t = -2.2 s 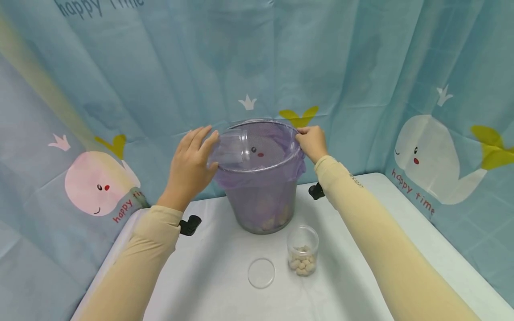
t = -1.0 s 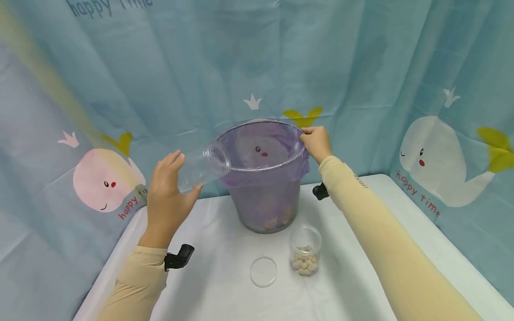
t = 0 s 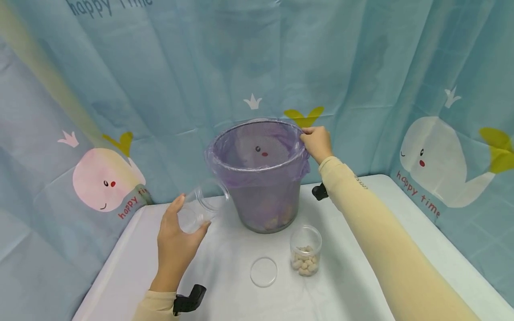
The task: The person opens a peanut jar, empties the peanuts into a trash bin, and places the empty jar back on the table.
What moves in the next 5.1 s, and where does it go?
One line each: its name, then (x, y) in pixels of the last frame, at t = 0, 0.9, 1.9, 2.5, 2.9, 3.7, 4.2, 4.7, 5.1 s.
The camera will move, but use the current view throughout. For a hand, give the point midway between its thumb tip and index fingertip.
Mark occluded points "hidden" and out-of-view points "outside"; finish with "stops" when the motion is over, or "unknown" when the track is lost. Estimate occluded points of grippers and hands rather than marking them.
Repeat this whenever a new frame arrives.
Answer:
empty clear plastic jar: (202, 205) (209, 238) (220, 250) (223, 251) (226, 254) (222, 257) stops
left hand: (188, 213) (202, 246) (214, 260) (215, 261) (219, 263) (218, 265) (217, 267) (210, 293) (213, 307)

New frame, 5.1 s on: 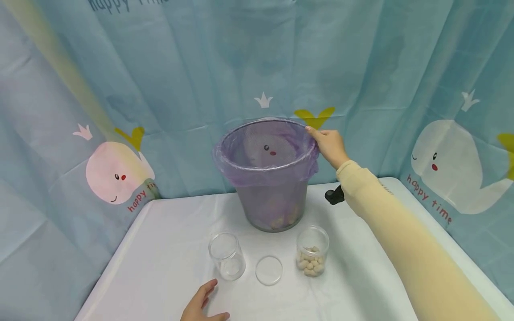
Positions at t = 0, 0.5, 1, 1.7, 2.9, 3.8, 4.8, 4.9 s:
clear plastic jar with peanuts: (312, 254) (312, 254) (312, 254) (312, 254) (311, 254) (311, 250) (296, 244) (297, 245)
left hand: (218, 302) (235, 299) (259, 285) (282, 263) (302, 255) (309, 254) (286, 248) (286, 248)
right hand: (304, 136) (327, 145) (333, 180) (322, 215) (307, 237) (309, 236) (305, 233) (304, 233)

